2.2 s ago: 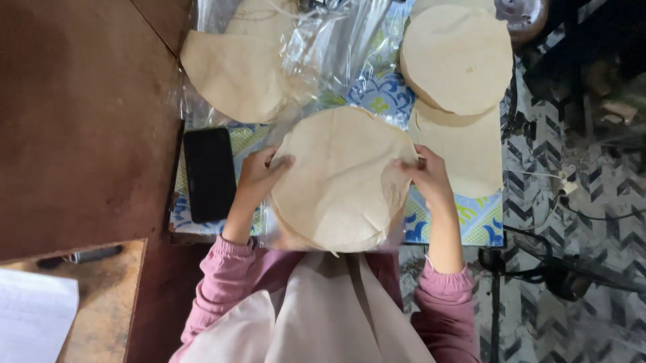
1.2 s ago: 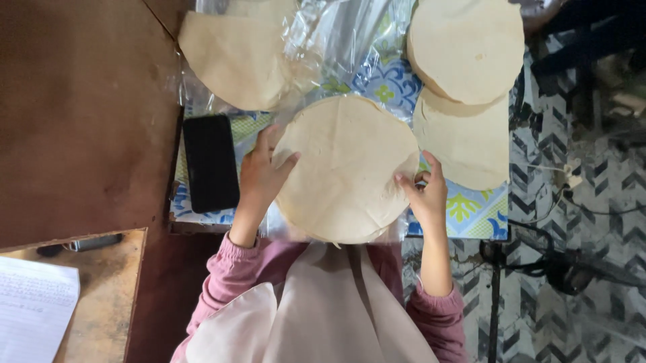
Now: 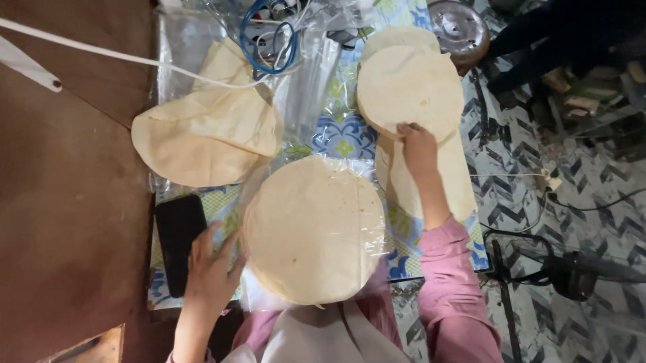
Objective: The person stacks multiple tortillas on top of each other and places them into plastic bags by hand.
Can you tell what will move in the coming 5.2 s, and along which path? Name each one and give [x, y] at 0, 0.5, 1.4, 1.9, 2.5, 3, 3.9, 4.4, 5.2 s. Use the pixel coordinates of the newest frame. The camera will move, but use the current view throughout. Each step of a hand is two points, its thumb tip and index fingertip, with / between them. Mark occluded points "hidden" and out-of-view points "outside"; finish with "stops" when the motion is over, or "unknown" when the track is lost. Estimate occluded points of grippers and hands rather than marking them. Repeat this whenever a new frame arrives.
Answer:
plain pale tortilla: [412, 93] [468, 65] [308, 240] [303, 232] [299, 237] [300, 239] [304, 233] [303, 239] [303, 239]
left hand: [244, 257]/[237, 229] [258, 258]/[251, 234] [258, 245]/[259, 241] [247, 247]/[232, 253] [246, 256]/[232, 242] [248, 245]/[236, 227] [232, 235]/[226, 236] [314, 306]/[310, 281] [252, 203]/[248, 193]
right hand: [408, 135]/[400, 124] [514, 89]/[512, 90] [374, 218]/[375, 214] [368, 226]/[378, 205] [358, 238]/[367, 213] [327, 239]/[336, 207] [370, 215]/[368, 195] [323, 244]/[321, 211] [315, 257]/[320, 216]

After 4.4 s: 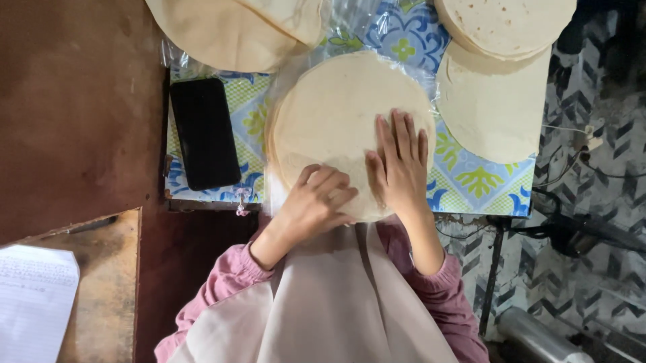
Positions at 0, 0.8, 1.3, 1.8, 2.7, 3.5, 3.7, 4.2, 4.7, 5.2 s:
tortilla with large brown patch: [507, 12] [507, 12] [507, 12] [507, 12] [507, 12] [507, 12] [507, 12] [507, 12] [507, 12] outside
clear plastic sheet: hidden hidden outside [385, 150] [348, 142] [349, 140] [348, 140] [350, 148] [361, 139] [361, 139]
left hand: [350, 215]/[354, 190] [310, 89]/[308, 75] [365, 32]/[369, 30] [381, 111]/[392, 131] [284, 115]/[282, 111] [280, 139]/[267, 125] [283, 142]/[267, 124] [350, 167]/[344, 128] [371, 176]/[361, 117] [372, 170]/[363, 113]
right hand: [373, 156]/[382, 118] [361, 167]/[382, 123] [365, 166]/[383, 127] [407, 181]/[472, 127] [413, 141]/[414, 135] [411, 164]/[442, 138] [416, 160]/[437, 137] [377, 155]/[398, 117] [470, 19]/outside outside

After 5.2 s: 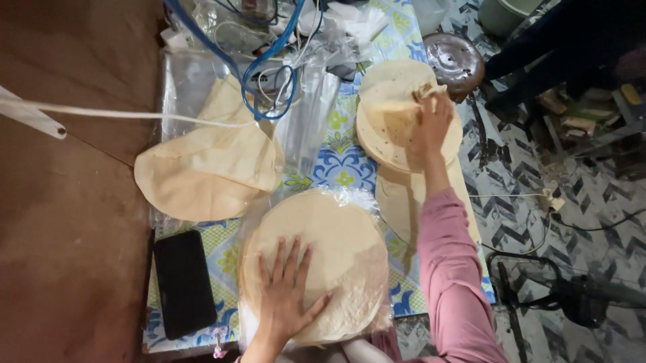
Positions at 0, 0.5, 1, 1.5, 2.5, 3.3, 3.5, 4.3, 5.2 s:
tortilla with large brown patch: [407, 119] [459, 139] [386, 324] [303, 279] stops
clear plastic sheet: hidden hidden hidden hidden hidden hidden hidden [307, 157] [320, 117]
bundle of clear plastic sheets: [306, 119] [306, 119] [306, 119] [306, 119] [306, 119] [306, 119] [292, 134] [299, 143] [305, 125]
left hand: [330, 294]/[307, 247] [328, 296]/[308, 248] [334, 304]/[333, 262] [259, 346]/[281, 332] [302, 294]/[294, 259] [270, 181]/[274, 170] [270, 177]/[273, 176] [306, 180]/[308, 175] [314, 162]/[308, 114]
right hand: [418, 112]/[419, 99] [497, 83]/[493, 69] [413, 255]/[406, 244] [382, 320]/[364, 313] [315, 290]/[312, 267] [316, 285]/[321, 249] [317, 283]/[327, 246] [307, 194]/[309, 166] [331, 139]/[337, 146]

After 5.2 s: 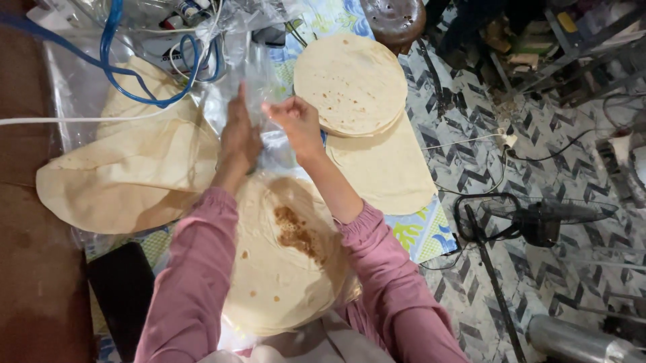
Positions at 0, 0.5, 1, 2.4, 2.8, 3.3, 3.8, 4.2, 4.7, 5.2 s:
clear plastic sheet: [252, 86] [263, 82] [429, 71] [254, 267] [244, 271] [250, 263] [250, 262] [252, 260] [258, 264] [258, 264]
bundle of clear plastic sheets: [237, 96] [232, 94] [224, 108] [206, 131] [206, 131] [212, 97] [217, 113] stops
left hand: [260, 136]/[240, 85] [285, 130]/[253, 81] [204, 119]/[204, 116] [184, 273]/[183, 265] [187, 270]/[182, 262] [191, 290]/[182, 282] [198, 331]/[201, 322] [200, 336]/[202, 330] [199, 338]/[160, 329] [262, 283]/[218, 248]
right hand: [268, 106]/[277, 113] [280, 104]/[275, 93] [450, 91]/[442, 91] [305, 198]/[309, 207] [290, 186]/[303, 163] [222, 111]/[232, 114] [304, 184]/[301, 170] [301, 250]/[297, 213] [289, 271]/[295, 223] [301, 214]/[299, 185]

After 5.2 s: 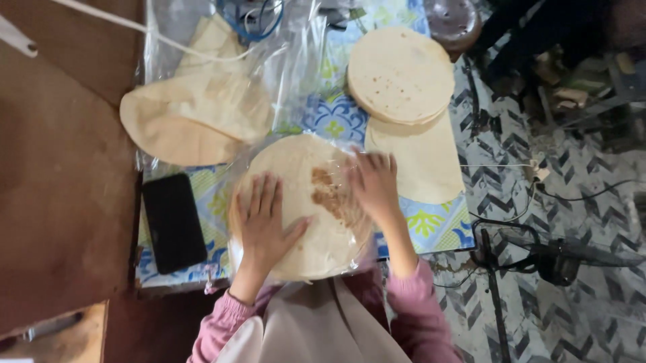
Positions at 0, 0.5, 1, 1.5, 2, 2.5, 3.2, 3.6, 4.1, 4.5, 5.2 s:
finely speckled tortilla: [402, 75] [402, 75] [402, 75] [409, 76] [448, 153] [429, 164] [428, 161] [427, 165] [427, 165] [469, 283] [302, 197]
stack of tortillas: [401, 78] [401, 78] [401, 78] [407, 79] [446, 155] [428, 165] [420, 160] stops
left hand: [308, 220]/[278, 179] [306, 216]/[281, 175] [306, 214]/[282, 175] [307, 213]/[283, 174] [301, 215]/[280, 176] [296, 216]/[272, 181] [298, 216]/[272, 180] [298, 218]/[272, 182] [297, 219]/[273, 182] [309, 229]/[279, 188] [271, 202]/[243, 181]
right hand: [349, 173]/[354, 147] [357, 88]/[369, 66] [436, 91]/[467, 94] [446, 76]/[451, 78] [478, 180]/[494, 171] [389, 173]/[397, 149] [427, 113]/[431, 107] [428, 116]/[431, 114] [447, 202]/[447, 198] [546, 265]/[549, 265] [360, 185]/[365, 171]

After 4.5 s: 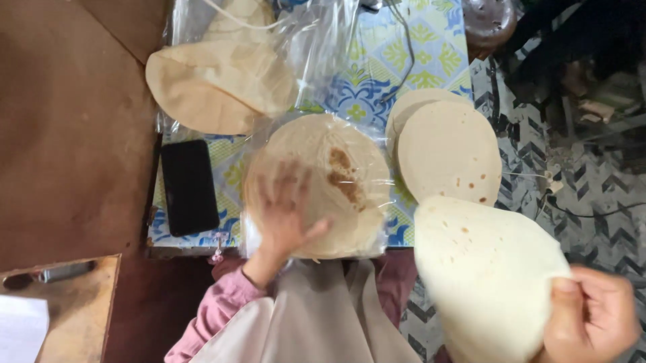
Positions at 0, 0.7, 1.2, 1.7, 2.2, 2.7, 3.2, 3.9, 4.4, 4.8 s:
finely speckled tortilla: [492, 280] [326, 177] [325, 172] [329, 171] [311, 150] [204, 73] [216, 69] stops
left hand: [325, 210]/[304, 165] [289, 180]/[264, 154] [279, 179]/[254, 151] [279, 165]/[263, 155] [267, 115]/[252, 100] [291, 64]/[275, 41] [306, 131]/[296, 94] [314, 213]/[316, 189] [311, 209]/[316, 186] [309, 209]/[315, 185]
right hand: [565, 276]/[568, 277] [379, 175]/[385, 161] [374, 179]/[394, 148] [378, 174]/[392, 151] [385, 173]/[391, 153] [384, 196]/[383, 186] [408, 186]/[430, 163] [420, 186]/[419, 173] [495, 158]/[502, 152] [497, 156]/[500, 159]

